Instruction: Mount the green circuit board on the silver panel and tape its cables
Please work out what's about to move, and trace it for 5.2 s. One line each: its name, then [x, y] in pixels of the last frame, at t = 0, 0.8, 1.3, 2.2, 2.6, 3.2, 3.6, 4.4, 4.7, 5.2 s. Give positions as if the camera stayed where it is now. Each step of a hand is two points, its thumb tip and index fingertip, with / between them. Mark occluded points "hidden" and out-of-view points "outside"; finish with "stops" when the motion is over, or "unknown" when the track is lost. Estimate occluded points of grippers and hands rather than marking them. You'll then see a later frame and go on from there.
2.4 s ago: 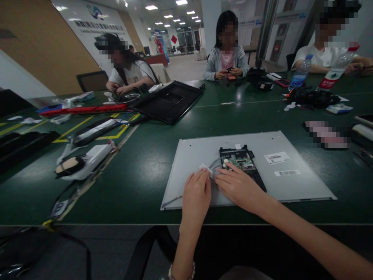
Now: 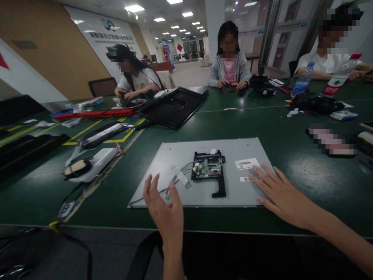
silver metal panel: [207, 171] [178, 166] [171, 165] stops
green circuit board in black bracket: [207, 169] [207, 169] [165, 163] [162, 150] [162, 149] stops
long white tape strip: [180, 176] [180, 176] [180, 176] [180, 176] [180, 176] [180, 176] [165, 163] [141, 142] [160, 130] [165, 132]
left hand: [173, 185]/[160, 174] [174, 186]/[163, 175] [176, 186]/[167, 175] [174, 158]/[164, 148] [173, 156]/[164, 147] [166, 141]/[168, 132] [161, 137]/[165, 131] [137, 144]/[138, 143] [157, 132]/[158, 133] [162, 135]/[165, 132]
right hand: [259, 200]/[249, 178] [208, 199]/[207, 173] [201, 200]/[198, 175] unknown

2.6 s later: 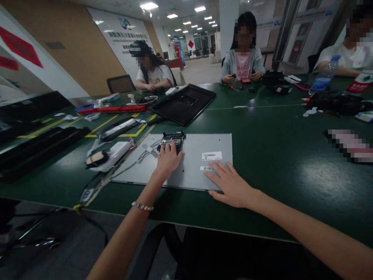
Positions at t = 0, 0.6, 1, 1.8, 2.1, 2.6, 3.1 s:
long white tape strip: [150, 149] [150, 149] [151, 145] [152, 137] [170, 126] [175, 128] [170, 128]
left hand: [181, 152]/[173, 142] [175, 136]/[177, 128] [170, 132]/[174, 127] [148, 138]/[149, 137] [167, 127]/[168, 128] [172, 130]/[174, 128] [175, 130]/[177, 129]

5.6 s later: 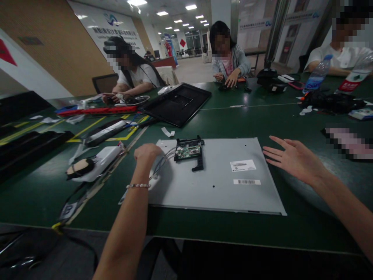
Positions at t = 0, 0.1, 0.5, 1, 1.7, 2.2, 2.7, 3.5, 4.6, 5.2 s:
silver metal panel: [206, 173] [208, 172] [216, 172] [228, 172] [239, 172] [245, 174] [252, 177] stops
green circuit board in black bracket: [188, 151] [188, 151] [188, 151] [188, 151] [188, 151] [188, 151] [188, 151] [233, 155] [243, 163] [244, 165]
right hand: [282, 141]/[271, 137] [282, 140]/[272, 137] [289, 140]/[277, 137] [292, 140]/[284, 140] [293, 143]/[288, 142] [293, 144]/[288, 143] unknown

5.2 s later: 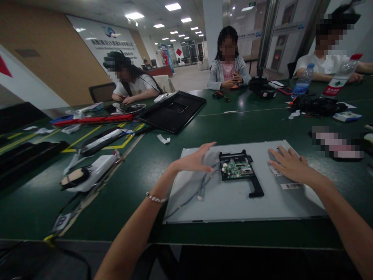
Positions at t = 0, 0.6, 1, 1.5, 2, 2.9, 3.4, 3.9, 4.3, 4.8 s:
short white tape piece: [168, 140] [169, 140] [169, 139] [171, 141] [175, 139] [237, 152] stops
left hand: [211, 170]/[214, 143] [169, 143]/[172, 141] [168, 141]/[168, 143] [170, 142]/[170, 142] [173, 139]/[174, 138] [234, 154]/[234, 156] [236, 155]/[240, 156] [234, 157]/[241, 155] [219, 144]/[224, 138] [164, 149]/[164, 143]

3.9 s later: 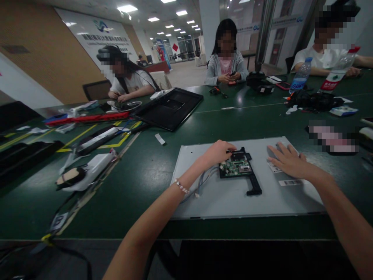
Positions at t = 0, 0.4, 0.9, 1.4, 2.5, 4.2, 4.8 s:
silver metal panel: [244, 177] [244, 177] [244, 177] [244, 177] [244, 177] [244, 177] [221, 176]
long white tape strip: [160, 139] [160, 139] [160, 140] [162, 132] [205, 183] [127, 177] [127, 177]
left hand: [230, 153]/[237, 152] [215, 141]/[220, 134] [160, 147]/[160, 141] [157, 129]/[160, 128] [201, 192]/[202, 178] [176, 186]/[160, 174] [167, 199]/[157, 190]
right hand: [270, 158]/[269, 147] [271, 156]/[271, 145] [270, 156]/[270, 142] [269, 155]/[269, 141] [221, 183]/[212, 180] [320, 168]/[306, 158] [269, 199]/[258, 177]

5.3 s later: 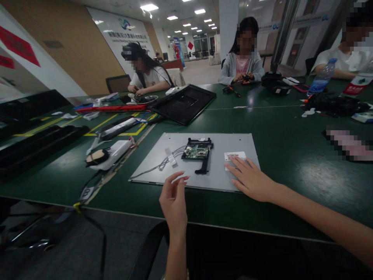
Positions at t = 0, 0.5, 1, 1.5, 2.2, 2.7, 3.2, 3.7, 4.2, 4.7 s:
silver metal panel: [202, 160] [190, 159] [190, 157] [190, 157] [190, 157] [190, 157] [190, 157] [192, 157] [194, 160] [206, 161]
green circuit board in black bracket: [196, 152] [186, 151] [182, 141] [184, 137] stops
long white tape strip: [171, 157] [171, 157] [171, 157] [171, 157] [171, 119] [174, 126] stops
short white tape piece: [203, 139] [203, 139] hidden hidden hidden hidden [187, 128] stops
left hand: [183, 179]/[182, 174] [195, 174]/[193, 157] [190, 155]/[188, 141] [173, 151]/[167, 141] [167, 124]/[169, 123] [171, 129]/[174, 124] [186, 130]/[187, 126] [163, 132]/[160, 127] [161, 136]/[155, 138] unknown
right hand: [232, 182]/[225, 166] [215, 178]/[212, 162] unknown

